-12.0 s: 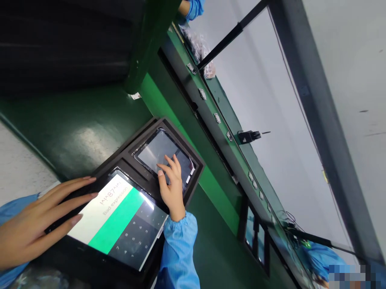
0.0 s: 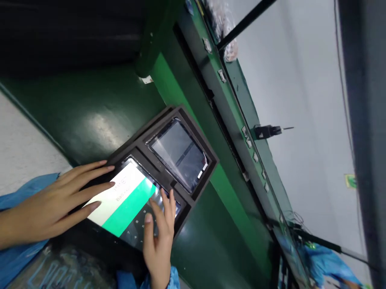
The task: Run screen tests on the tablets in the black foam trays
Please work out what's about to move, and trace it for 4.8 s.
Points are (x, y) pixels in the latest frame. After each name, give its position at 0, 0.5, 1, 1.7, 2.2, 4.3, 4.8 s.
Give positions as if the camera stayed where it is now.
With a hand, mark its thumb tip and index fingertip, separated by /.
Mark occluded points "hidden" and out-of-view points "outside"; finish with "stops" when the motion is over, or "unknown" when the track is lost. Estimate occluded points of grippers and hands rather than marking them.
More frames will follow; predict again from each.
black foam tray with two tablets: (150, 178) (150, 178) (150, 178) (150, 178) (150, 178) (157, 179) (161, 176)
left hand: (91, 203)/(113, 183) (92, 195)/(110, 172) (90, 197)/(109, 173) (87, 197)/(107, 174) (91, 197)/(107, 174) unknown
right hand: (147, 216)/(146, 201) (155, 201)/(152, 186) (152, 205)/(148, 189) (164, 214)/(161, 200) (168, 217)/(170, 201) (177, 227)/(188, 210) (179, 224)/(194, 211)

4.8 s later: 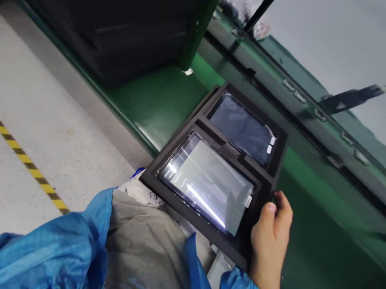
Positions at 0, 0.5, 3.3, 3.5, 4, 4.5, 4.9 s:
black foam tray with two tablets: (223, 157) (227, 162) (381, 178) outside stops
black foam tray with one empty slot: hidden hidden (214, 170) (214, 170) (209, 162) (205, 163) (201, 156)
right hand: (269, 201)/(279, 192) (263, 213)/(252, 206) (376, 189)/(348, 184) (332, 189)/(307, 180) (248, 198)/(244, 189) (213, 236)/(228, 199) (213, 235)/(231, 200)

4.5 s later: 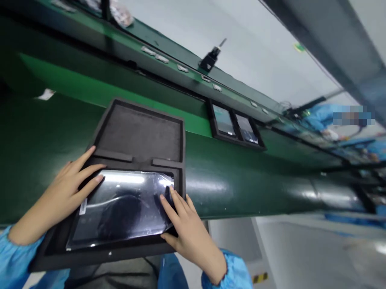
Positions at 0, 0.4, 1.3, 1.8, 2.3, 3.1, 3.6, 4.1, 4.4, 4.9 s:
black foam tray with one empty slot: (133, 173) (127, 167) (139, 166) (141, 165) (137, 164) (134, 161) stops
film-covered tablet with white label: (124, 209) (122, 211) (129, 200) (128, 194) stops
left hand: (101, 176)/(105, 167) (96, 179)/(101, 168) (72, 224)/(83, 201) (77, 220)/(92, 198) (86, 205)/(98, 184) (93, 199)/(93, 175) (93, 197)/(96, 175) (91, 200)/(95, 176) (87, 197)/(93, 176) (87, 200)/(93, 174)
right hand: (167, 233)/(160, 195) (165, 234)/(161, 195) (164, 222)/(156, 215) (166, 221)/(157, 215) (138, 236)/(138, 227) (176, 219)/(169, 217) (173, 194)/(173, 180) (166, 182)/(165, 169) (172, 179)/(177, 165) (170, 180)/(174, 166)

